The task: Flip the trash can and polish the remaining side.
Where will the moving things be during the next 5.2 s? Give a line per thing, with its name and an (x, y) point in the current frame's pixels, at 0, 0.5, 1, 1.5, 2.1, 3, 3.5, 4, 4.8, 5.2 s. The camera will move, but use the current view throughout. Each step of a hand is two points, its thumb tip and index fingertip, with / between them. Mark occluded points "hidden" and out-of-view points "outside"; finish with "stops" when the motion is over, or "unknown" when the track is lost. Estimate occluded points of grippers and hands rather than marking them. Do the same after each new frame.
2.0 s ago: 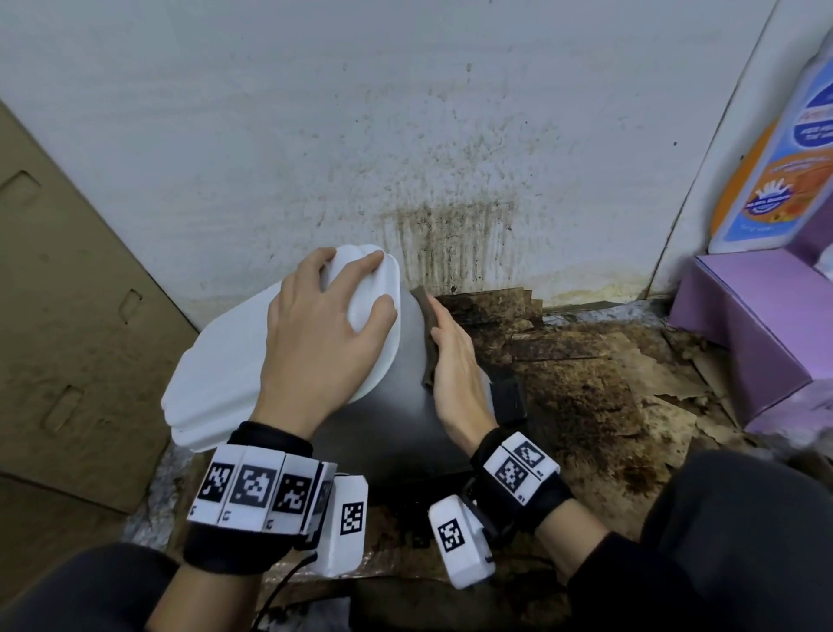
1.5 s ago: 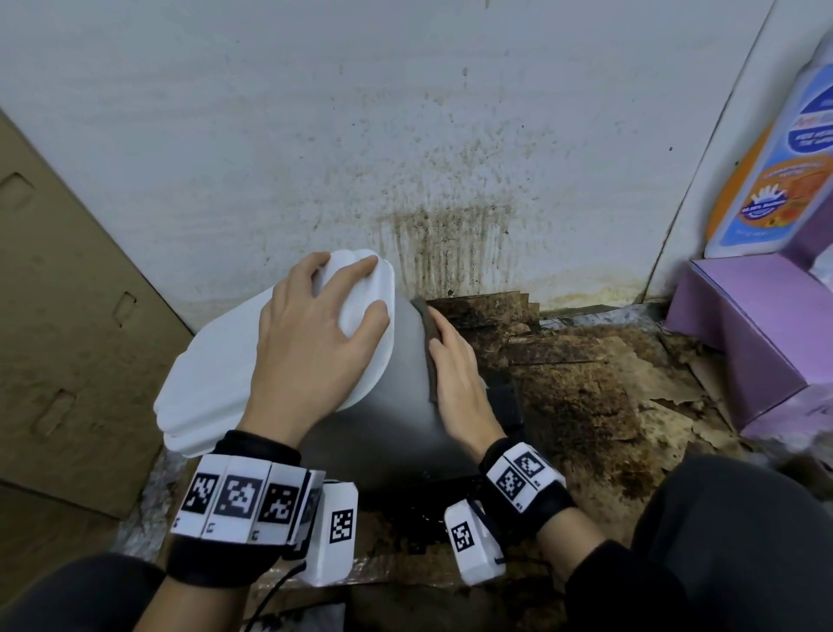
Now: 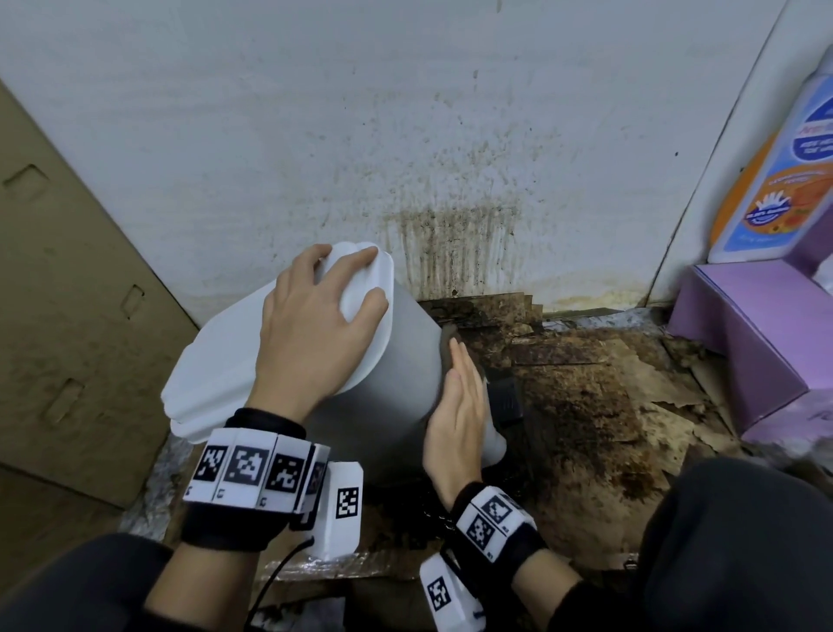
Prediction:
gray trash can with white lid: (341, 373) (337, 376) (347, 373) (345, 373) (347, 371) (401, 366) (441, 376) (440, 378) (432, 391) (436, 390)
dark brown sandpaper sheet: (446, 365) (403, 326) (455, 361) (423, 337) (461, 359) (515, 289) (571, 322) (579, 335) (575, 354) (549, 326)
left hand: (371, 290)/(372, 248) (376, 295)/(376, 252) (389, 295)/(386, 253) (381, 293)/(380, 250) (386, 290)/(383, 248) (427, 285)/(445, 251) (360, 321)/(308, 288) (366, 334)/(304, 296) (362, 328)/(283, 310) (420, 368)/(305, 349)
right hand: (460, 372)/(456, 336) (420, 313)/(413, 280) (465, 343)/(455, 325) (437, 352)/(436, 314) (471, 361)/(470, 335) (498, 287)/(510, 250) (529, 317)/(546, 271) (527, 333)/(552, 278) (542, 333)/(571, 295) (509, 334)/(500, 303)

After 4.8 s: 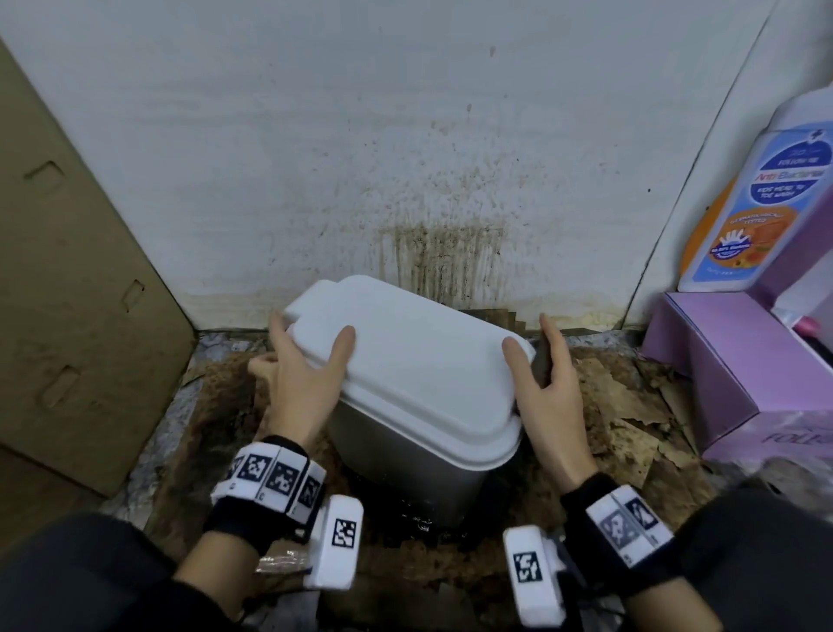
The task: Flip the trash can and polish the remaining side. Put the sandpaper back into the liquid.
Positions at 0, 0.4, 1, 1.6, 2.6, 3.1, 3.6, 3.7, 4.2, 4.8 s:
gray trash can with white lid: (411, 388) (414, 388) (434, 373) (429, 375) (427, 385) stops
dark brown sandpaper sheet: (540, 362) (518, 336) (534, 383) (507, 395) (411, 347) (434, 359) (439, 368) (438, 368) (431, 371) (504, 347)
left hand: (352, 329)/(280, 309) (401, 367)/(298, 344) (394, 323)/(359, 288) (390, 317)/(377, 285) (355, 320)/(380, 327) (415, 343)/(387, 337) (398, 349)/(378, 357) (392, 348)/(371, 356) (391, 345)/(365, 363) (444, 317)/(433, 326)
right hand: (511, 341)/(540, 310) (483, 340)/(477, 313) (489, 363)/(520, 332) (491, 379)/(532, 351) (408, 377)/(384, 353) (461, 362)/(480, 327) (465, 373)/(487, 367) (465, 369)/(489, 353) (466, 360)/(478, 378) (564, 329)/(562, 357)

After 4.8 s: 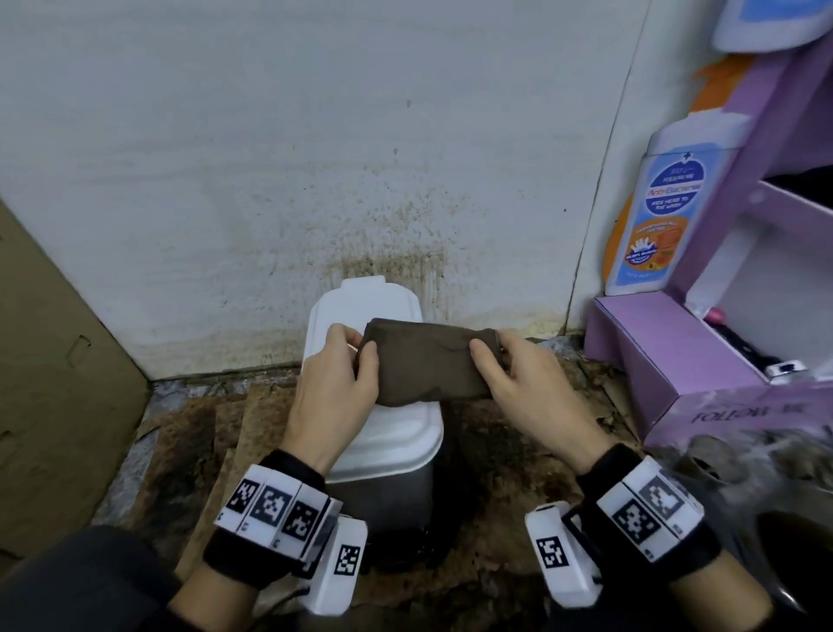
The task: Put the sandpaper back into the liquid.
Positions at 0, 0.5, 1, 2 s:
dark brown sandpaper sheet: (429, 361) (685, 358) outside (820, 614)
left hand: (374, 340)/(366, 349) (622, 316)/(613, 322) (793, 466)/(781, 463) (770, 551)/(750, 545)
right hand: (477, 340)/(482, 365) (753, 358)/(763, 393) outside outside

